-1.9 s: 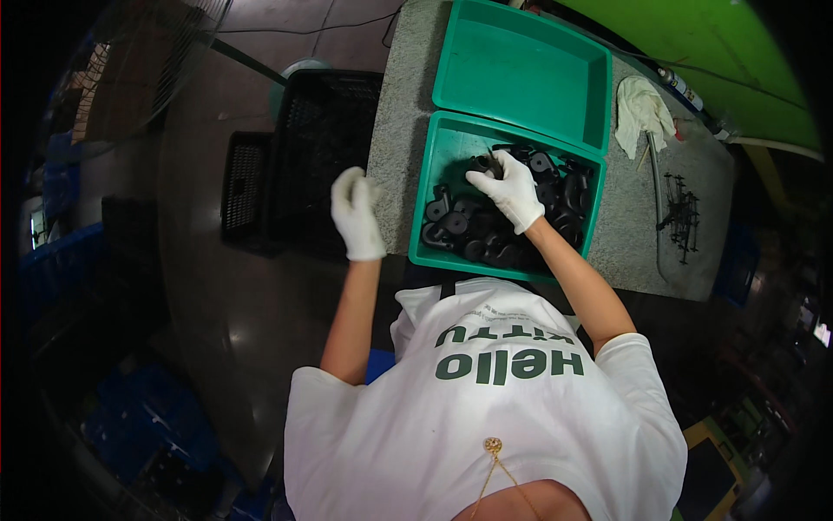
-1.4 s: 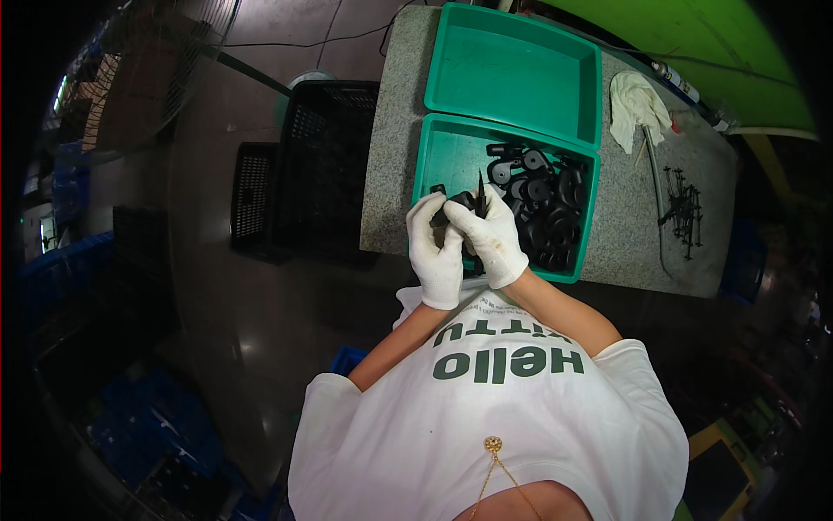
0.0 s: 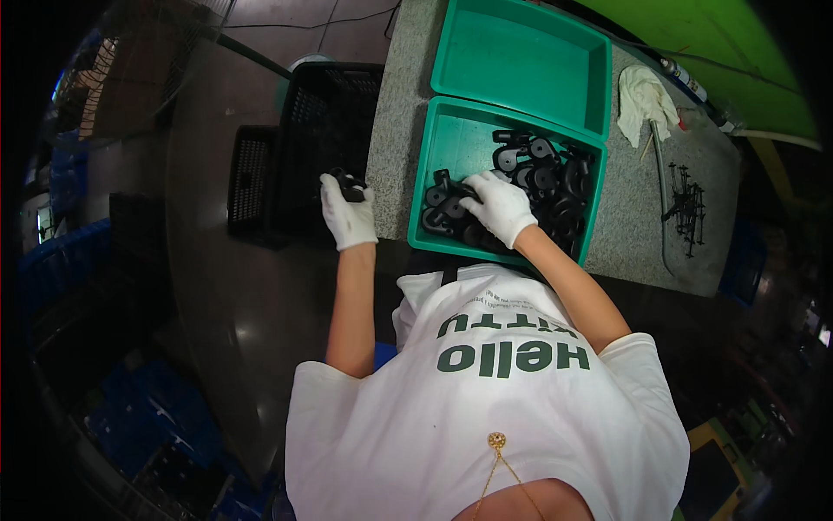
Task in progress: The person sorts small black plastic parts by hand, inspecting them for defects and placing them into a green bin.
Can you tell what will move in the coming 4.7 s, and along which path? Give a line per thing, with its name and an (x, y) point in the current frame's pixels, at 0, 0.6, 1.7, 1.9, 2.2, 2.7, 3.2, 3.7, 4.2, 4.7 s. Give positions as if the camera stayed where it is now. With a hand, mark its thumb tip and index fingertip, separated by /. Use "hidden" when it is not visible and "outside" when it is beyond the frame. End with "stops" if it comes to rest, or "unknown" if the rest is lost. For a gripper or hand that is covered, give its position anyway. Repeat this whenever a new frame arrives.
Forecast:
thin black trimming knife: hidden (482, 184) hidden hidden (454, 198) (462, 195) (470, 192) (478, 189) (473, 219) (469, 220)
black plastic caster housing: (463, 194) (458, 193) (439, 219) (439, 220) (429, 213) (322, 175) hidden hidden hidden hidden
black plastic caster housing: (509, 137) (509, 137) (509, 137) (509, 137) (509, 137) (500, 136) (501, 133) (448, 196) (456, 212) (451, 215)
left hand: (329, 176)/(339, 175) (433, 206)/(424, 185) (450, 224)/(443, 200) (452, 224)/(444, 200) (429, 206)/(433, 198) (304, 167)/(307, 166) (388, 171)/(388, 158) (462, 192)/(453, 170) (462, 227)/(462, 184) (464, 221)/(454, 194)
right hand: (466, 202)/(468, 186) (464, 198)/(463, 184) (463, 234)/(447, 198) (462, 233)/(447, 199) (464, 206)/(457, 186) (512, 143)/(509, 136) (507, 145)/(511, 132) (471, 215)/(477, 203) (482, 228)/(469, 189) (478, 230)/(463, 195)

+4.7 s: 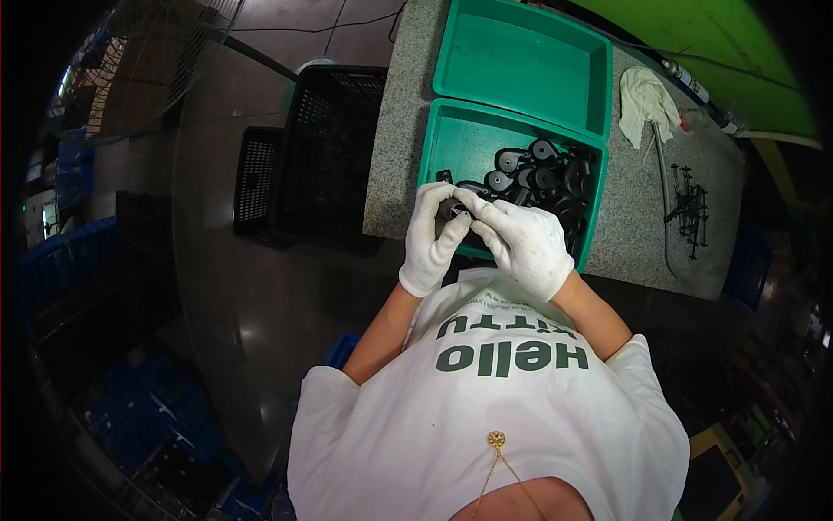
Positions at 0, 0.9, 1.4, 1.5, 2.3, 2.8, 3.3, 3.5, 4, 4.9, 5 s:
thin black trimming knife: (470, 216) hidden hidden hidden (513, 165) (475, 214) hidden hidden hidden (511, 201) (512, 206)
black plastic caster housing: (452, 211) (403, 202) hidden hidden hidden hidden hidden hidden hidden hidden hidden
black plastic caster housing: hidden (539, 148) (514, 145) (515, 147) (463, 201) (457, 207) (452, 209) (452, 208) (338, 169) hidden hidden
black plastic caster housing: hidden hidden hidden hidden hidden hidden hidden hidden (545, 176) (484, 195) (485, 198)
left hand: (465, 217)/(456, 191) (372, 179)/(401, 187) (301, 158)/(315, 158) (310, 156)/(317, 157) (457, 213)/(468, 182) (468, 217)/(459, 185) (467, 214)/(458, 194) (467, 212)/(457, 191) (327, 153)/(318, 153) (490, 203)/(476, 172) (492, 207)/(479, 177)
right hand: (478, 227)/(464, 191) (529, 164)/(535, 159) (524, 156)/(518, 144) (522, 163)/(521, 148) (507, 182)/(506, 151) (483, 223)/(474, 183) (476, 225)/(468, 187) (476, 223)/(470, 187) (548, 188)/(549, 165) (481, 202)/(477, 196) (480, 207)/(477, 199)

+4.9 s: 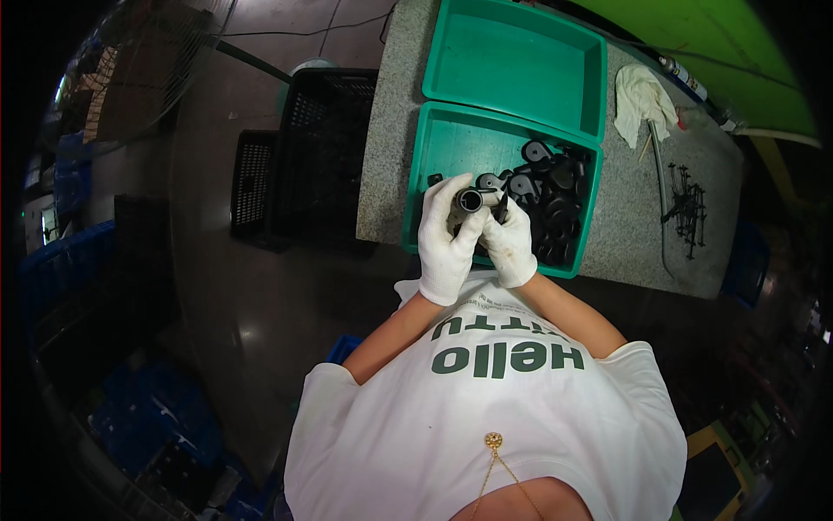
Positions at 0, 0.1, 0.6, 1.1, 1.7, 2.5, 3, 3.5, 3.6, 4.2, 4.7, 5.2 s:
thin black trimming knife: (502, 206) (503, 211) (534, 216) (511, 221) (465, 232) (462, 231) (459, 234) (456, 233) (456, 233) (554, 218) (593, 213) (601, 221)
black plastic caster housing: (474, 201) (475, 204) (453, 210) (440, 220) (446, 223) (441, 227) (441, 229) (438, 230) (438, 229) (410, 213) (324, 184) hidden
left hand: (480, 210)/(465, 178) (481, 214)/(468, 183) (461, 220)/(449, 183) (450, 225)/(441, 189) (450, 235)/(449, 192) (461, 230)/(445, 207) (460, 234)/(452, 208) (454, 235)/(442, 210) (454, 233)/(441, 210) (403, 204)/(405, 196) (308, 161)/(307, 169) (339, 166)/(341, 171)
right hand: (471, 207)/(468, 201) (471, 213)/(467, 204) (509, 215)/(499, 201) (495, 218)/(487, 220) (474, 242)/(464, 200) (469, 242)/(455, 206) (470, 244)/(451, 205) (464, 242)/(447, 211) (463, 243)/(448, 209) (480, 220)/(474, 196) (587, 207)/(593, 206) (587, 211)/(586, 213)

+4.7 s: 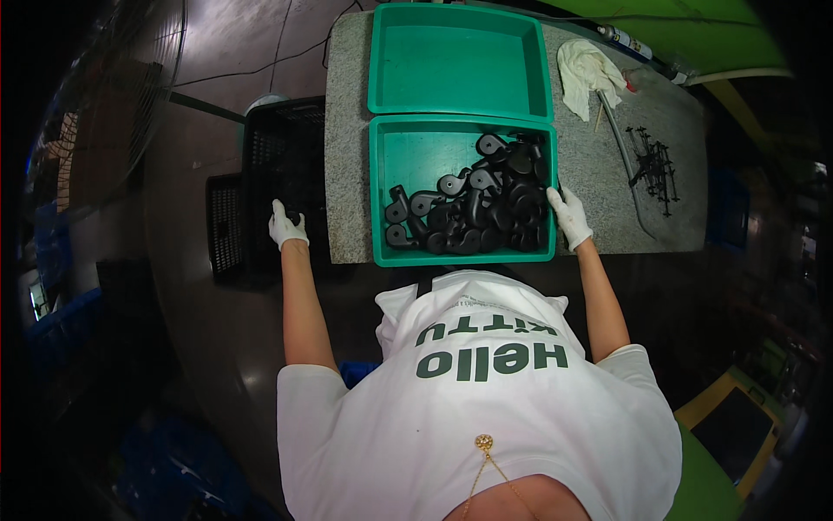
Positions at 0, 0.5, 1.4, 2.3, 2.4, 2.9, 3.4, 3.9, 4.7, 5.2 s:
thin black trimming knife: (560, 193) (568, 198) (556, 189) (502, 201) (494, 203) (445, 216) hidden hidden hidden (468, 207)
black plastic caster housing: hidden hidden hidden (451, 199) (452, 203) (429, 217) (426, 228) (420, 230) hidden hidden
black plastic caster housing: hidden hidden hidden hidden hidden hidden hidden hidden (450, 155) (395, 210)
left hand: (274, 197)/(275, 205) (304, 197)/(307, 201) (279, 198)/(271, 203) (439, 202)/(439, 191) (443, 217)/(446, 209) (441, 218)/(436, 198) (443, 229)/(427, 207) (436, 230)/(420, 210) (333, 200)/(331, 191) (405, 205)/(396, 189)
right hand: (552, 188)/(558, 187) (552, 191)/(552, 195) (541, 183)/(545, 179) (454, 199)/(449, 188) (454, 207)/(445, 200) (456, 225)/(439, 194) (454, 236)/(436, 207) (446, 236)/(431, 214) (455, 159)/(454, 146) (448, 197)/(442, 198)

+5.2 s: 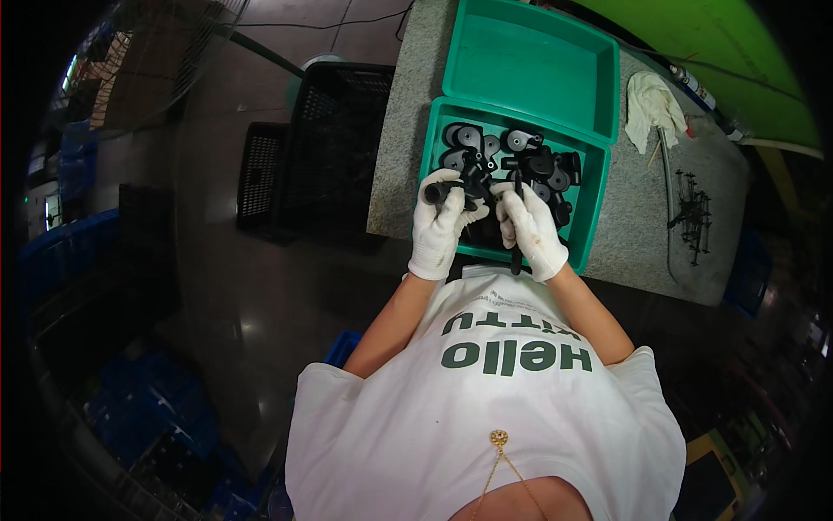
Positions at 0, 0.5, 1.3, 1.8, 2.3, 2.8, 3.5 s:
thin black trimming knife: (518, 208) (470, 218) (465, 205) (461, 197) hidden hidden (495, 204)
black plastic caster housing: (448, 194) (457, 209) (450, 214) (447, 206) hidden hidden hidden
black plastic caster housing: hidden hidden hidden hidden (480, 146) (468, 181) (469, 210)
left hand: (459, 191)/(453, 174) (461, 218)/(461, 188) (464, 219)/(456, 197) (454, 207)/(447, 193) (345, 156)/(337, 156) (469, 187)/(463, 165) (479, 222)/(484, 197)
right hand: (502, 194)/(494, 194) (481, 225)/(468, 186) (475, 230)/(463, 195) (472, 211)/(466, 189) (476, 156)/(495, 150) (474, 189)/(478, 169) (487, 215)/(487, 190)

